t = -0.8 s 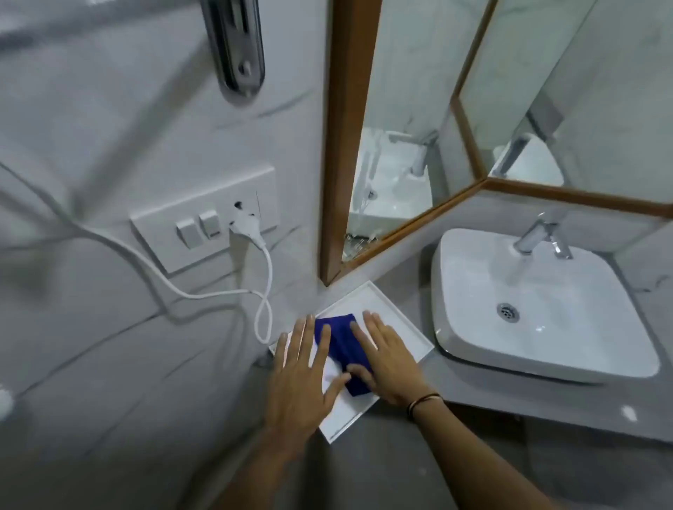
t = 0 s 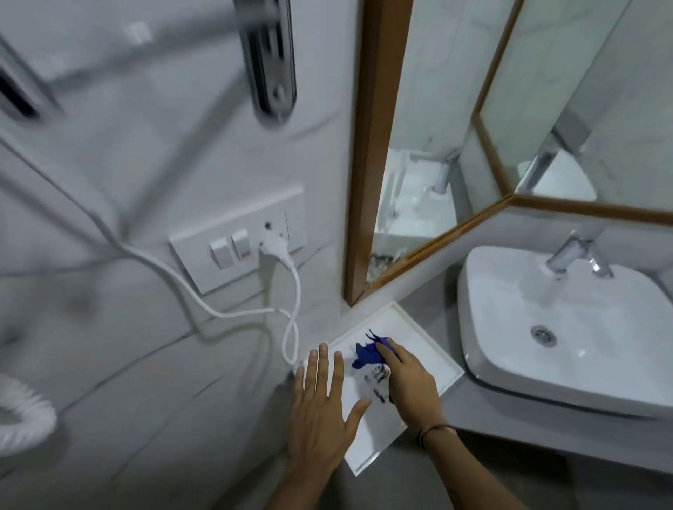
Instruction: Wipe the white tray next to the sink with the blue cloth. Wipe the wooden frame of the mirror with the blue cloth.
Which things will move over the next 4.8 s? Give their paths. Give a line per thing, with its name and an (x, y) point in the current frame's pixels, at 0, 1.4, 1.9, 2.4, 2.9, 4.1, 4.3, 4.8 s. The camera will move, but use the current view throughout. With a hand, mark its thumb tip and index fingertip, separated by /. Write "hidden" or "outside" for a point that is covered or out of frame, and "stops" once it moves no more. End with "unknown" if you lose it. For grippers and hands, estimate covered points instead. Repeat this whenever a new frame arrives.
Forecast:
blue cloth: (372, 353) hidden hidden outside outside hidden outside outside

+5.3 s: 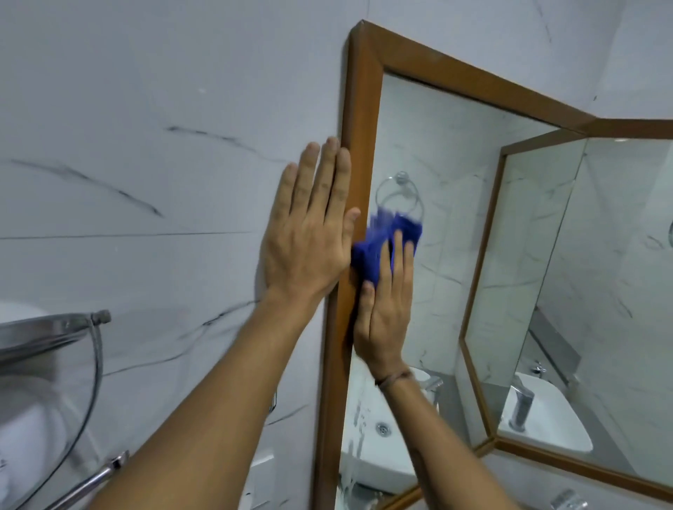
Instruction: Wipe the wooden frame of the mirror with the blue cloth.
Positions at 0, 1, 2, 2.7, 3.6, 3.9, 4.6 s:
blue cloth: (385, 245) (380, 286) (364, 374) (376, 339) (393, 487) (376, 488) (394, 484)
left hand: (350, 211)/(329, 156) (339, 273)/(324, 234) (336, 319)/(316, 287) (337, 370)/(319, 337) (343, 384)/(318, 351) stops
right hand: (367, 290)/(386, 253) (360, 330)/(381, 295) (348, 395)/(361, 357) (364, 366)/(378, 330) (403, 482)/(403, 477) (384, 482)/(397, 478) (394, 483)/(399, 481)

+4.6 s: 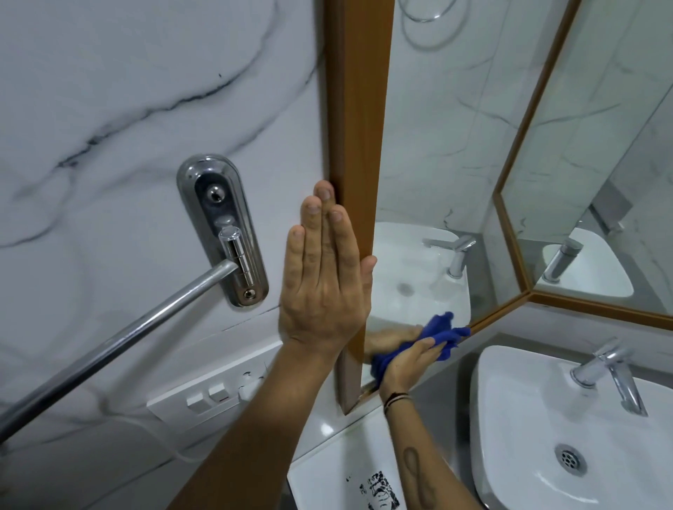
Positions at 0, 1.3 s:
blue cloth: (424, 345) (399, 279)
right hand: (424, 345)/(429, 341) (378, 317)/(404, 280)

